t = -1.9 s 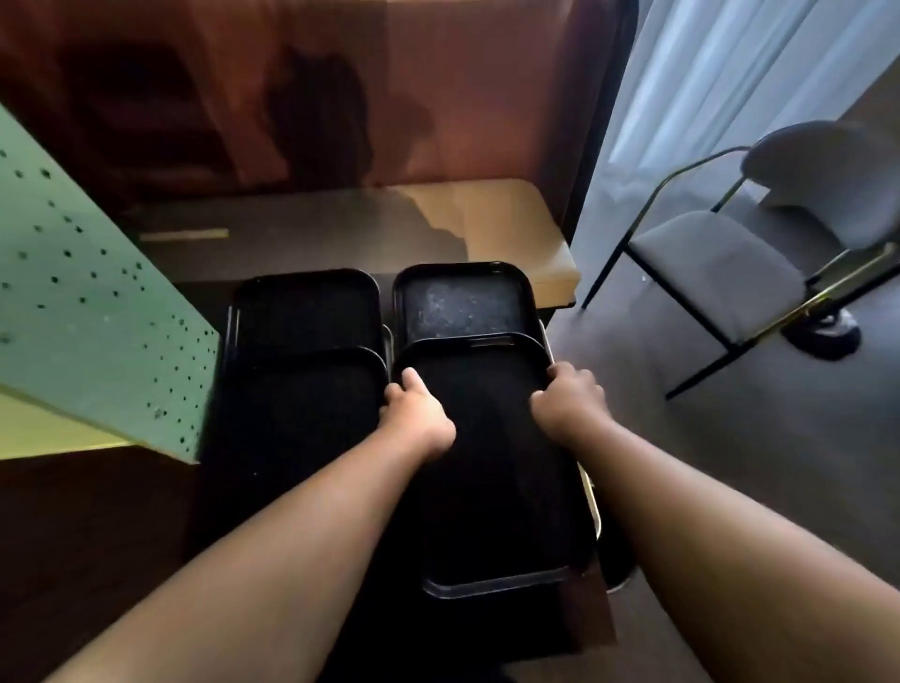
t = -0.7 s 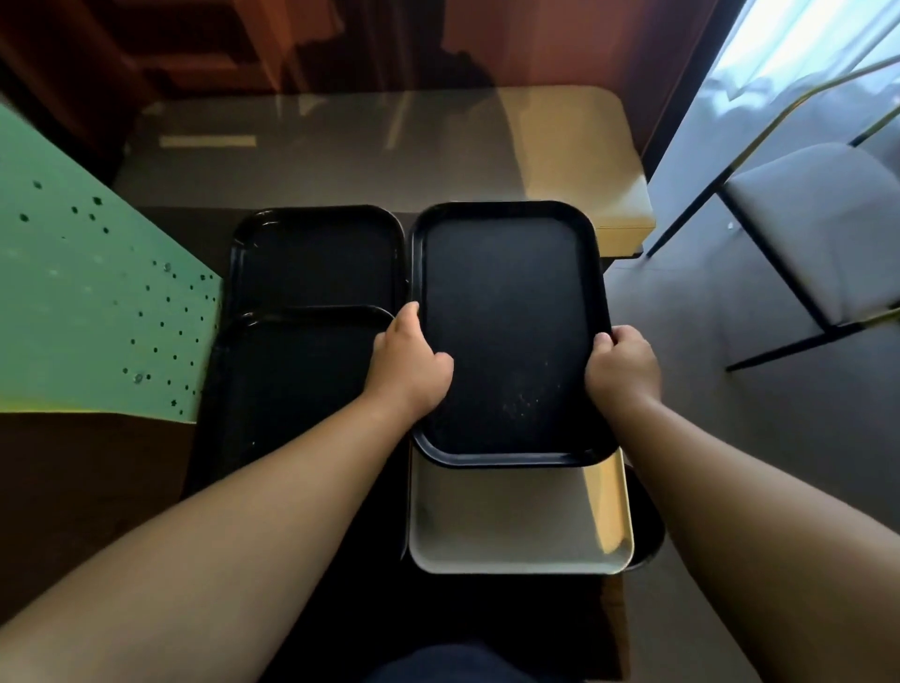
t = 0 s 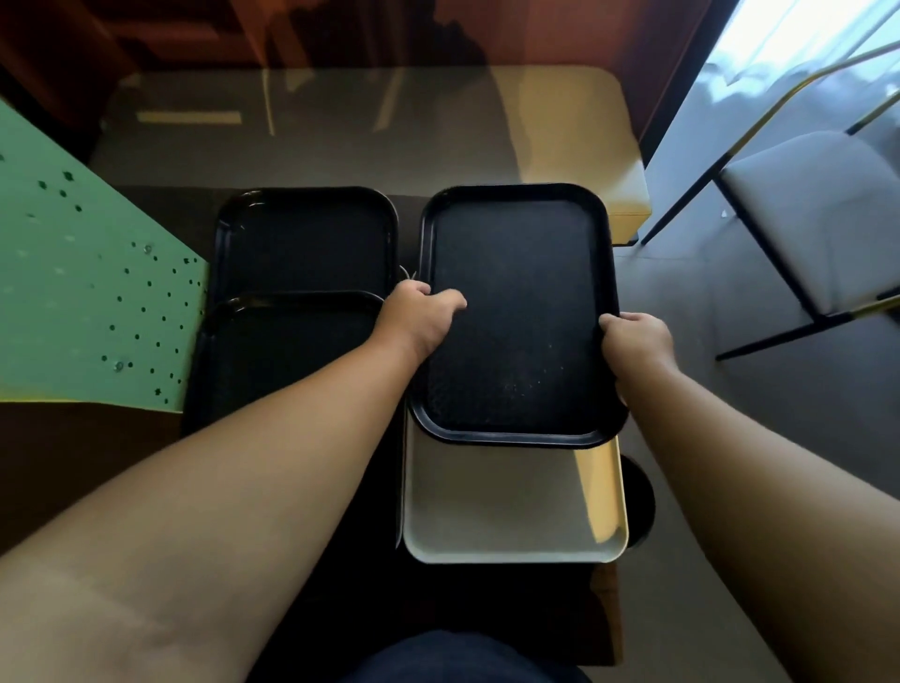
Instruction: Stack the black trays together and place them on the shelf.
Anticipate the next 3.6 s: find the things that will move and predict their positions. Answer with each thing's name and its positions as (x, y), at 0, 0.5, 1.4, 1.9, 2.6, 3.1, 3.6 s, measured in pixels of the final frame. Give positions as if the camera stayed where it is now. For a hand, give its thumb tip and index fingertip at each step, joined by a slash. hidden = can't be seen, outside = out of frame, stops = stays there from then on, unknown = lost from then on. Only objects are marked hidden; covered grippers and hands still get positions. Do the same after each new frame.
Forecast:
black tray: (517, 313) (387, 403) (300, 448) (297, 453) (312, 321) stops
left hand: (465, 298)/(445, 293) (269, 381)/(276, 372) (190, 439)/(176, 411) (191, 453)/(169, 425) (243, 325)/(191, 299) (254, 326)/(204, 300) (238, 290)/(192, 295)
right hand: (602, 326)/(590, 324) (484, 395)/(479, 396) (395, 456)/(403, 438) (396, 450)/(393, 446) (397, 304)/(408, 314) (385, 322)/(405, 309) (390, 292)/(392, 318)

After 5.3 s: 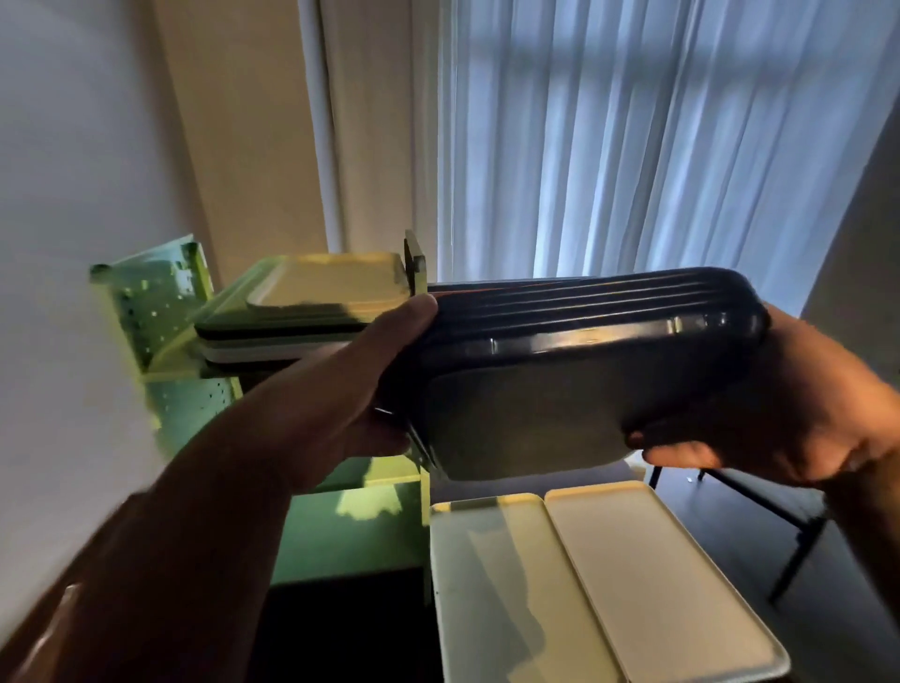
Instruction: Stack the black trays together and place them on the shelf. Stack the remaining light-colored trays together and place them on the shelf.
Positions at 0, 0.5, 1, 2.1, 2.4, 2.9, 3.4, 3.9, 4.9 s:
black tray: hidden hidden hidden (319, 453) (323, 432) (360, 458) stops
beige tray: (658, 577) (658, 577) (658, 577) (658, 577) (658, 577) (658, 577) (658, 577) (652, 567) (563, 567)

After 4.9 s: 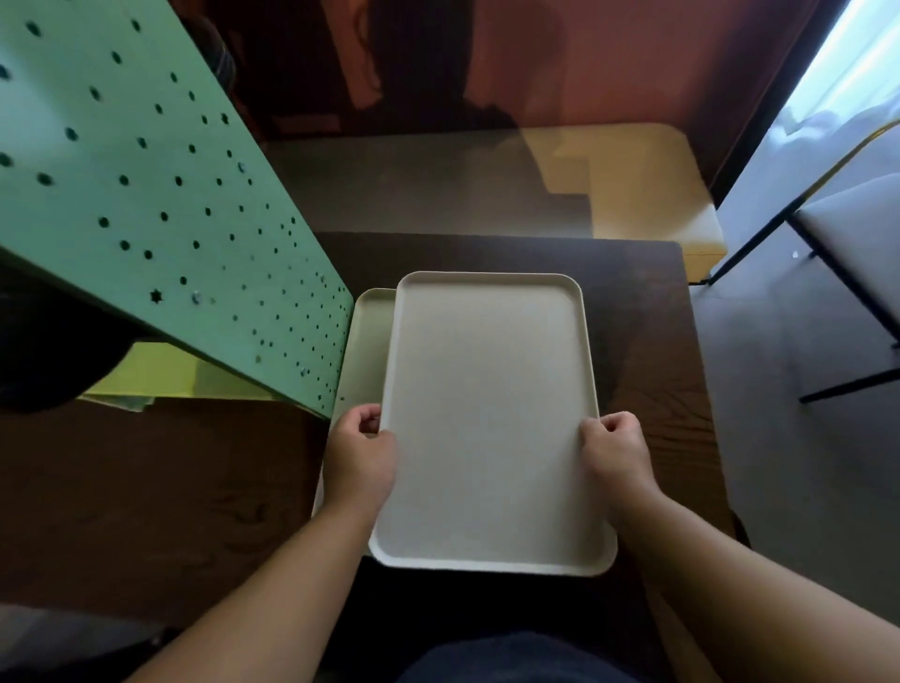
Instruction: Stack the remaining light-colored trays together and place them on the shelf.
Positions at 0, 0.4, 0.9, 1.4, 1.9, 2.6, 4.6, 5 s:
beige tray: (491, 423) (391, 411) (384, 413) (349, 479) (322, 581) (432, 551) hidden hidden
left hand: (384, 433)/(389, 413) (328, 456)/(336, 424) (334, 455)/(338, 425) (319, 462)/(327, 440) (314, 472)/(329, 457) (360, 508)/(347, 490) unknown
right hand: (589, 417)/(589, 429) (520, 428)/(522, 431) (520, 451)/(521, 444) (531, 496)/(530, 470) (561, 517)/(525, 473) (559, 520)/(537, 475) unknown

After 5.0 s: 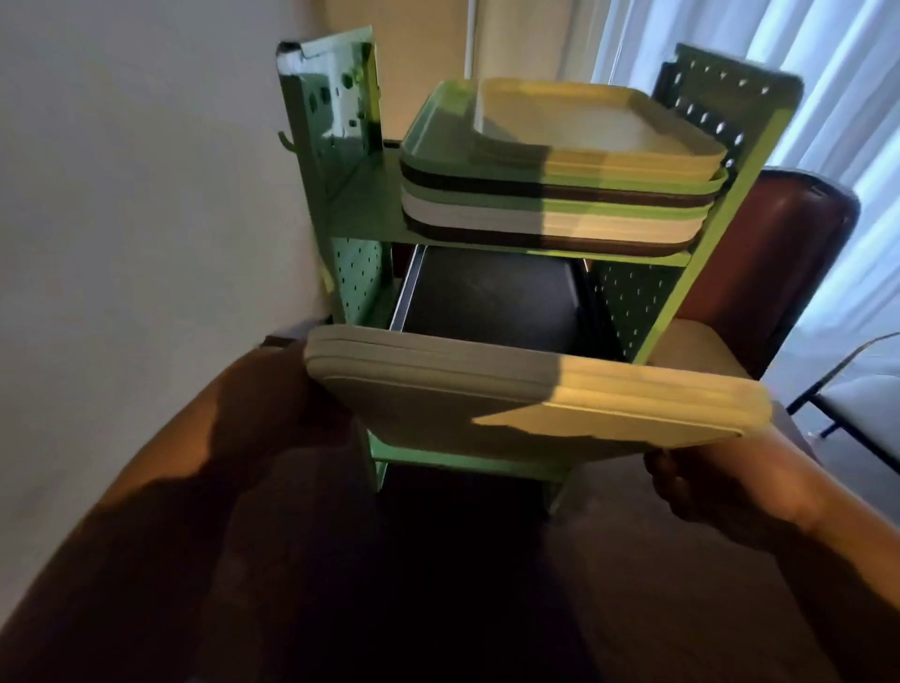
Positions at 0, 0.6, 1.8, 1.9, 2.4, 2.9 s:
beige tray: hidden (472, 494) (475, 479) stops

